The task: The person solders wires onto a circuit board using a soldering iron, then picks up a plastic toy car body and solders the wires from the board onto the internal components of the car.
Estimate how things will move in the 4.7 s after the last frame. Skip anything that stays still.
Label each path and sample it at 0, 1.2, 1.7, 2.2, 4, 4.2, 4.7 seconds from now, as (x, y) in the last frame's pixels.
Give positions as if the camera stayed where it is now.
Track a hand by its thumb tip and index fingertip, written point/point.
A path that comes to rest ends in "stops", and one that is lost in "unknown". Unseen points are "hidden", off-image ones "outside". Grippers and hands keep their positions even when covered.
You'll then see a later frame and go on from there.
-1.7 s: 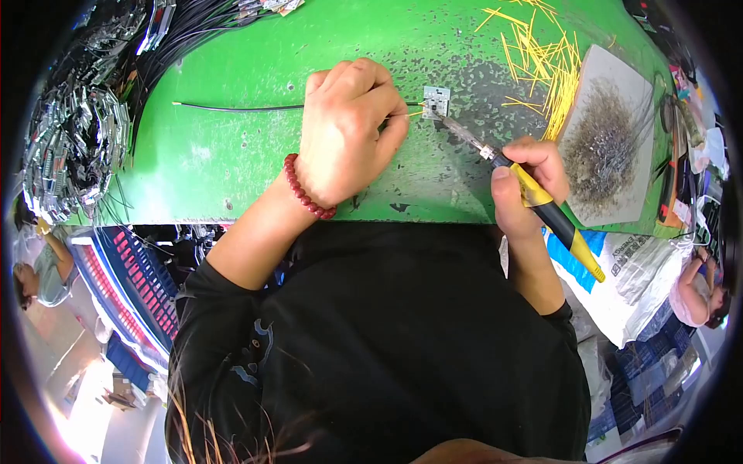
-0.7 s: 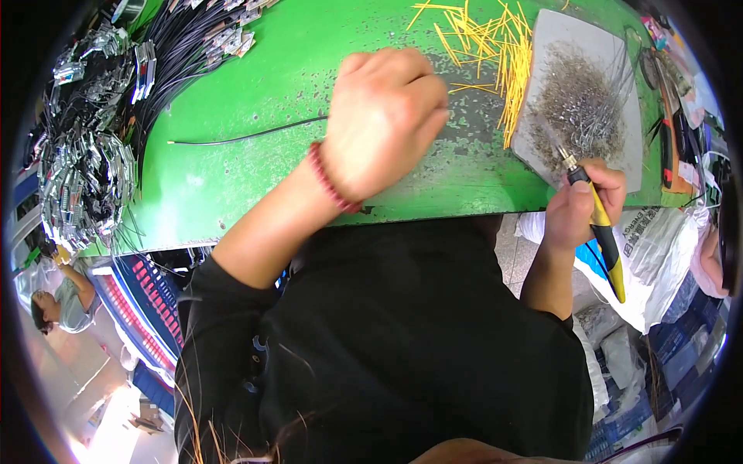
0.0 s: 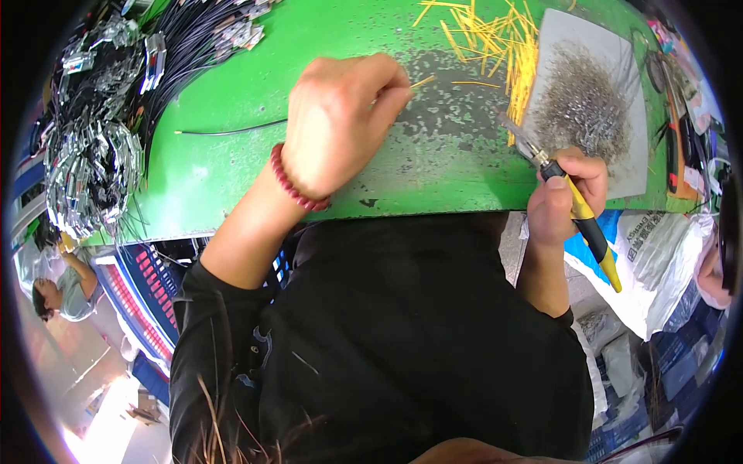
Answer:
yellow and black soldering iron: (571, 202) (495, 164) (457, 152) (468, 140) (504, 102) (472, 100) (444, 139)
chrome toy car part with black wires: (153, 61) (153, 61) (153, 61) (163, 50) hidden (171, 45) (188, 112)
short yellow wire: (420, 84) (372, 115) (363, 117) (353, 119) (353, 119) (353, 119) hidden
left hand: (406, 96)/(398, 91) (364, 115)/(359, 117) (368, 120)/(361, 118) (164, 55)/(155, 58) unknown
right hand: (553, 178)/(564, 164) (450, 148)/(463, 133) (417, 118)/(410, 96) (429, 112)/(425, 89) (443, 55)/(446, 23) (449, 75)/(426, 47) (404, 118)/(396, 94)

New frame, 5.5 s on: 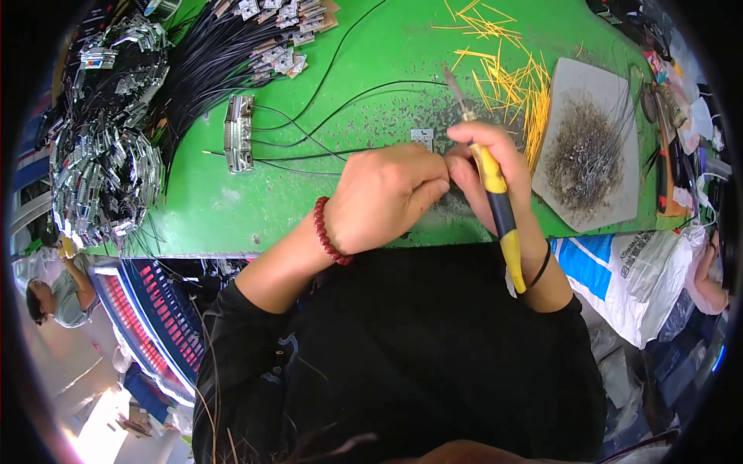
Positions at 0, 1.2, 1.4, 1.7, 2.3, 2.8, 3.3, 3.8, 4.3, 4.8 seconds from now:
yellow and black soldering iron: (492, 180) (508, 200) (510, 200) (506, 196) (491, 194) (501, 195) (529, 193) (625, 255) (627, 249) (629, 244)
left hand: (437, 180)/(437, 176) (428, 171)/(423, 167) (427, 170)/(421, 166) (428, 174)/(422, 171) (425, 172)/(421, 167) (421, 168)/(419, 166) (417, 161)/(417, 156) (411, 148)/(414, 144) (406, 144)/(406, 141) (406, 143)/(406, 142)
right hand: (453, 157)/(461, 127) (469, 173)/(482, 148) (481, 172)/(487, 146) (477, 163)/(480, 138) (440, 175)/(459, 145) (454, 173)/(472, 142) (499, 170)/(499, 132) (622, 224)/(625, 225) (620, 222)/(622, 227) (623, 215)/(624, 220)

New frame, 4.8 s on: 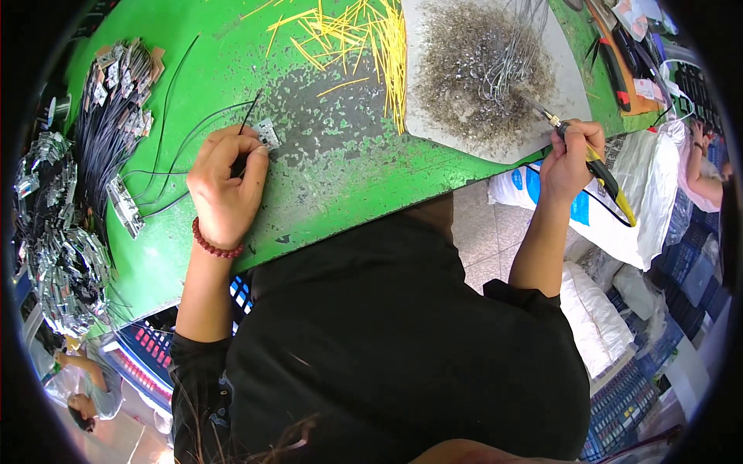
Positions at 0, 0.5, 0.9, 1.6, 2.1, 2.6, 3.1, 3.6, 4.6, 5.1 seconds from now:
yellow and black soldering iron: (590, 158) (559, 161) (412, 151) (398, 146) (404, 144) (398, 141) (385, 131) (366, 82) (363, 103) (339, 117)
left hand: (256, 148)/(253, 147) (265, 144)/(259, 143) (267, 139)/(261, 144) (267, 140)/(262, 140) (268, 137)/(262, 139) (268, 135)/(263, 139) (270, 137)/(264, 140) (262, 141)/(249, 139) (255, 112)/(250, 110) (261, 127)/(256, 125)
right hand: (569, 124)/(573, 130) (541, 132)/(543, 133) (364, 147)/(382, 128) (352, 140)/(366, 123) (357, 134)/(370, 122) (351, 133)/(366, 120) (352, 122)/(368, 81) (293, 89)/(296, 36) (296, 92)/(301, 48) (283, 113)/(276, 74)

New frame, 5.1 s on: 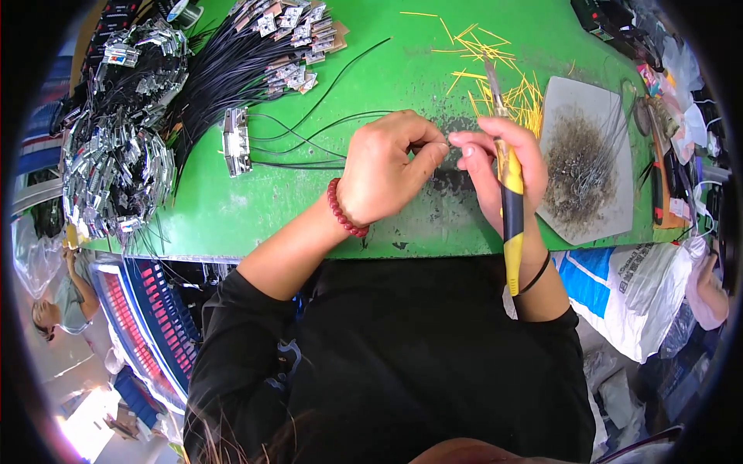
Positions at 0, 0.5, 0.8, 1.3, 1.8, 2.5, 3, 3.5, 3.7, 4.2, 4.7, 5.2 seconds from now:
yellow and black soldering iron: (509, 174) (500, 182) (525, 198) (524, 220) (517, 224) (506, 223) (513, 224) (508, 222) (508, 222) (511, 224) (509, 222) (515, 224)
left hand: (439, 149)/(434, 146) (431, 161)/(426, 159) (419, 168)/(416, 165) (414, 185)/(413, 180) (411, 175)/(405, 175) (416, 174)/(409, 175) stops
right hand: (464, 149)/(480, 122) (458, 159)/(471, 130) (510, 182)/(498, 145) (500, 203)/(505, 178) (485, 208)/(499, 202) (471, 209)/(486, 201) (477, 208)/(492, 201) (472, 207)/(488, 199) (468, 207)/(484, 200) (474, 206)/(491, 199) (472, 206)/(486, 201) (481, 207)/(496, 200)

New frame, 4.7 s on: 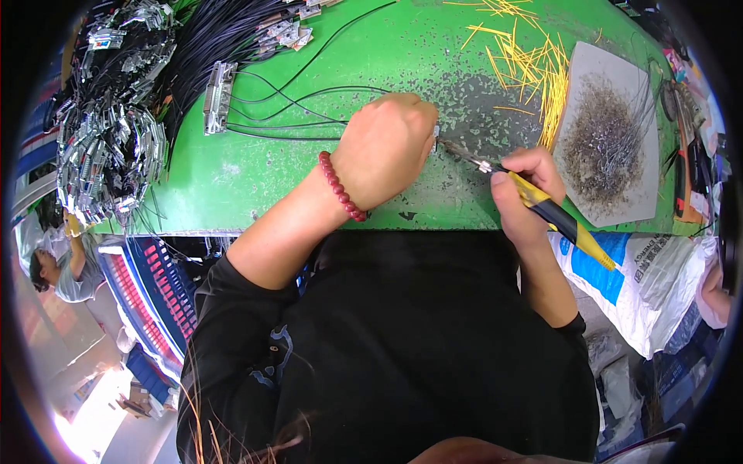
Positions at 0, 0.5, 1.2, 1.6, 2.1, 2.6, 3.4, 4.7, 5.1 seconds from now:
yellow and black soldering iron: (531, 195) (539, 198) (544, 200) (543, 196) (502, 143) (534, 145) (509, 168) (505, 154) (487, 175)
small circuit board with black cable: (434, 138) (434, 138) (434, 138) (434, 138) (434, 138) (434, 138) (434, 138) (434, 138) (429, 159)
chrome toy car part with black wires: (218, 97) (218, 97) (218, 97) (218, 97) (234, 90) stops
left hand: (427, 133)/(419, 131) (425, 134)/(417, 134) (374, 53)/(358, 37) (388, 40)/(377, 36) (400, 133)/(394, 123) (413, 146)/(418, 136) (420, 143)/(410, 140) (426, 154)/(422, 150) (417, 151)/(412, 146)
right hand: (489, 174)/(506, 169) (500, 176)/(517, 168) (510, 176)/(528, 167) (515, 171)/(523, 151) (450, 120)/(461, 84) (470, 104)/(501, 63) (456, 139)/(478, 109) (443, 140)/(454, 99) (459, 163)/(443, 134)

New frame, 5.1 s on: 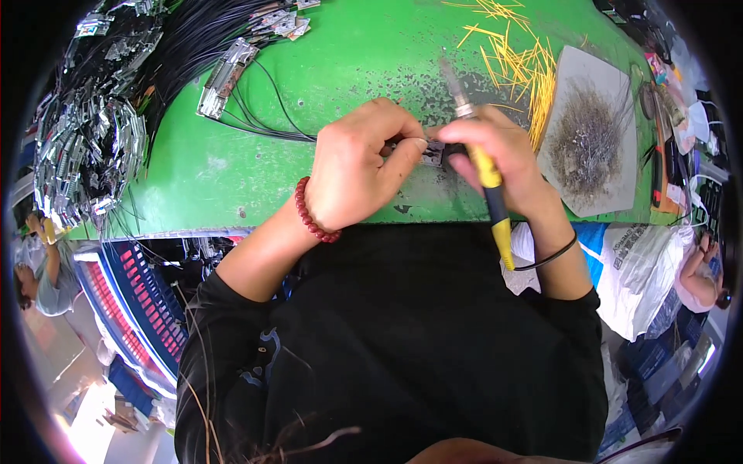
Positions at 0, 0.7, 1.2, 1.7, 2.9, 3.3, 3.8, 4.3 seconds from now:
yellow and black soldering iron: (484, 168) (486, 162) (608, 238) (622, 254) (551, 216) (536, 203) (531, 200) (542, 204)
small circuit board with black cable: (433, 152) (442, 134) stops
right hand: (455, 156)/(444, 128) (452, 152)/(459, 114) (605, 214)/(609, 197) (619, 220)/(621, 222) (525, 195)/(536, 187) (503, 184)/(514, 175) (498, 185)/(511, 175) (508, 185)/(517, 175)

